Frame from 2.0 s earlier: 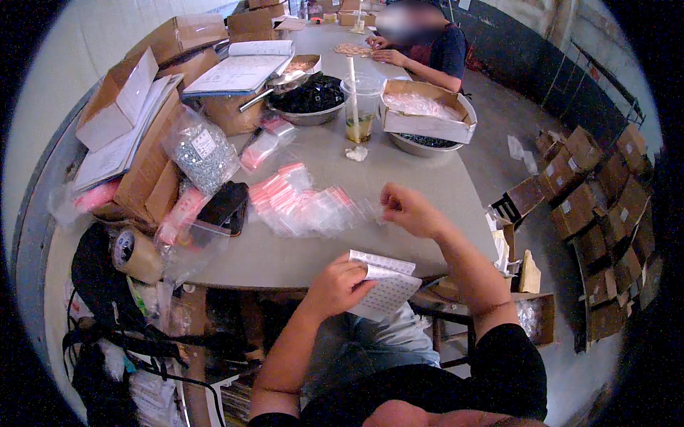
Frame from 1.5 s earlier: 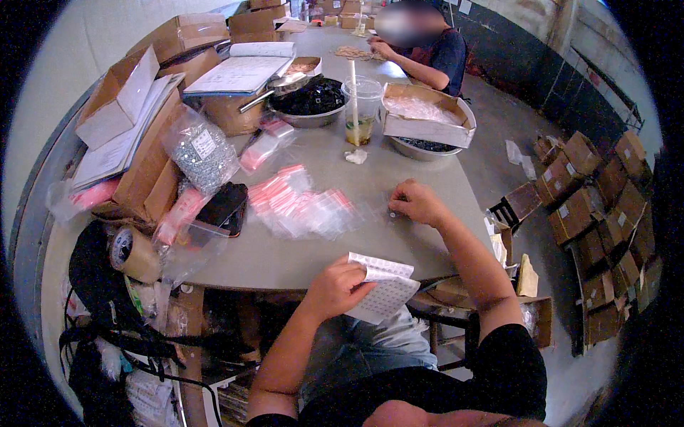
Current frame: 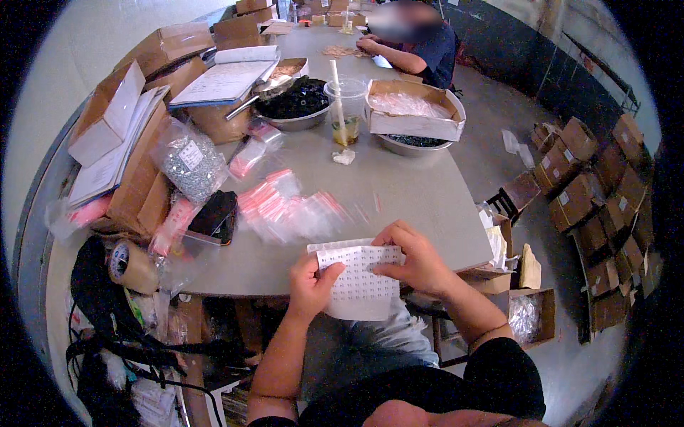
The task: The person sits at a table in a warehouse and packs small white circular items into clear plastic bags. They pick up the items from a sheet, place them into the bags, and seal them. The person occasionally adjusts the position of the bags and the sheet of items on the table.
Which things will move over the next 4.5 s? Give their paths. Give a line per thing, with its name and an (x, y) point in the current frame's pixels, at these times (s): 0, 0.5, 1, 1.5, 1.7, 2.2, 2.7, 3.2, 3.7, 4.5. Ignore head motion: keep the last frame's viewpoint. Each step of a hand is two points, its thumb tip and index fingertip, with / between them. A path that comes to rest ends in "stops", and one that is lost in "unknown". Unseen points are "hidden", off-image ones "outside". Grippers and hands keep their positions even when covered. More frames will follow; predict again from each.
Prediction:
small clear zip bag: (369, 204) (369, 204) (369, 204) (369, 204) (369, 204) (382, 217) (389, 226) stops
small clear zip bag: (355, 213) (355, 213) (355, 213) (355, 213) (355, 213) (355, 213) (360, 214) hidden hidden (379, 224)
left hand: (340, 266)/(338, 257) (349, 280)/(345, 270) (348, 274)/(347, 267) (352, 275)/(349, 267) (355, 275)/(353, 266) (362, 282)/(358, 272) (364, 283)/(360, 274) (362, 283)/(357, 273) (357, 280)/(354, 272) (354, 286)/(357, 276)
right hand: (377, 266)/(380, 246) (386, 276)/(393, 271) (390, 269)/(388, 258) (394, 247)/(390, 238) (372, 201)/(367, 189) (381, 213)/(383, 188) (367, 209)/(369, 193) (348, 211)/(355, 203) (381, 259)/(376, 237) (392, 256)/(402, 247)

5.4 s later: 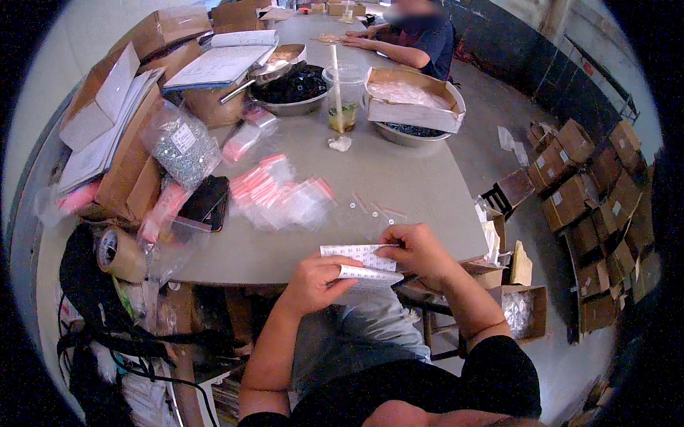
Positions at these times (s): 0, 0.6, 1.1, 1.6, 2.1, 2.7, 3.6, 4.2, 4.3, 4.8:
white sticker sheet: (363, 269) (364, 277) (363, 280) (363, 280) (362, 280) (364, 281) (363, 281) (367, 288) (367, 289) (366, 282)
small clear zip bag: (392, 219) (392, 219) hidden hidden hidden (365, 222) hidden hidden hidden hidden
right hand: (382, 254)/(384, 246) (388, 253)/(387, 246) (398, 226)/(394, 216) (374, 224)/(373, 212) (349, 215)/(354, 204) (372, 227)/(369, 190) (418, 88)/(424, 81) (290, 236)/(276, 199) (311, 253)/(289, 218) (383, 232)/(374, 212)

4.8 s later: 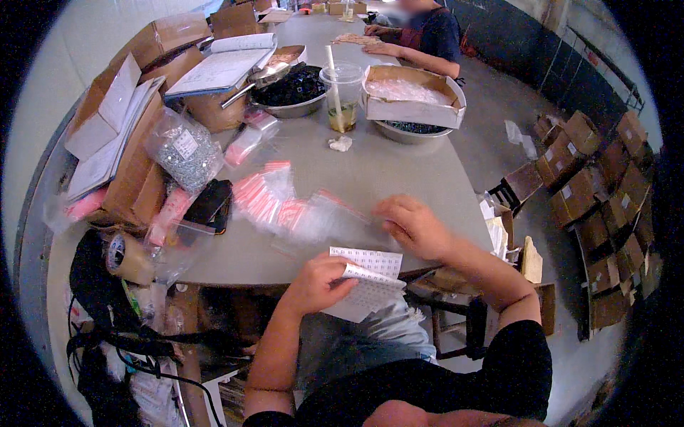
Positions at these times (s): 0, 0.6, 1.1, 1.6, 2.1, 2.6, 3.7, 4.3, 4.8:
small clear zip bag: (369, 222) (377, 216) (399, 246) (377, 231) (371, 201) (377, 206) (371, 205) stops
right hand: (384, 231)/(375, 211) (383, 206)/(375, 210) (405, 242)/(399, 223) (371, 227)/(371, 219) (378, 205)/(374, 183) (394, 220)/(391, 193) (400, 226)/(400, 219) (401, 198)/(404, 192) (333, 158)/(335, 150)

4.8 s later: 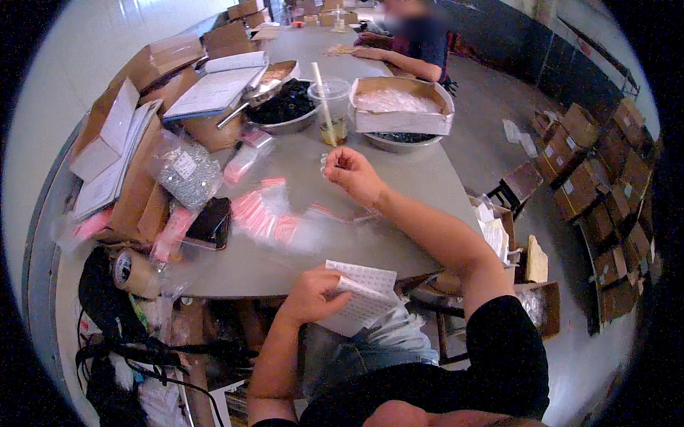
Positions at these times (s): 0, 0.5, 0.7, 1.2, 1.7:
white sticker sheet: (359, 297) (370, 276) (369, 275) (345, 255) (354, 260)
left hand: (347, 294)/(347, 286) (362, 261)/(356, 258) (361, 258)/(354, 257) (330, 238)/(332, 231) (344, 239)/(341, 234)
right hand: (325, 172)/(327, 164) (312, 165)/(311, 157) (317, 147)/(317, 143) (328, 152)/(328, 147) (340, 116)/(340, 111)

